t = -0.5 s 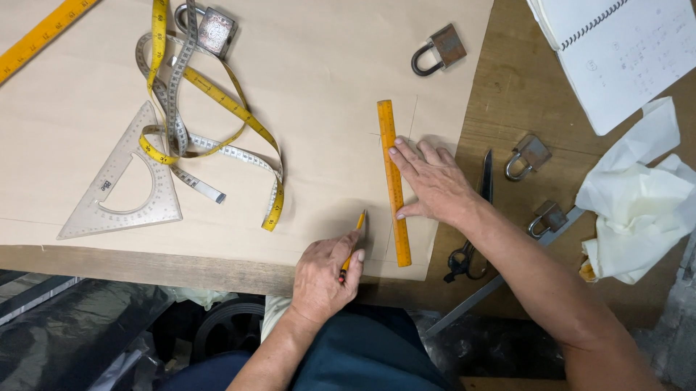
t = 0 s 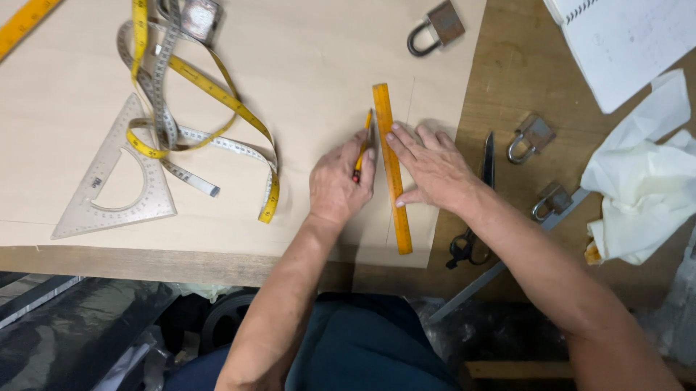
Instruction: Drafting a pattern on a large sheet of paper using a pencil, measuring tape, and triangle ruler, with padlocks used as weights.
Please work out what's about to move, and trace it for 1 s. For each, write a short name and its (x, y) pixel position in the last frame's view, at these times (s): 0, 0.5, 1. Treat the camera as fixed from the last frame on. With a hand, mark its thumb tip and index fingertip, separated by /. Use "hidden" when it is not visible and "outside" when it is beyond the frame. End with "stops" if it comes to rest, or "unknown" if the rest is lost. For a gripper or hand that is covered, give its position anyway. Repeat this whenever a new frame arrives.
yellow pencil: (362, 149) (390, 246) (343, 304)
left hand: (370, 153)/(367, 133) (394, 265)/(390, 260) (347, 307)/(352, 288)

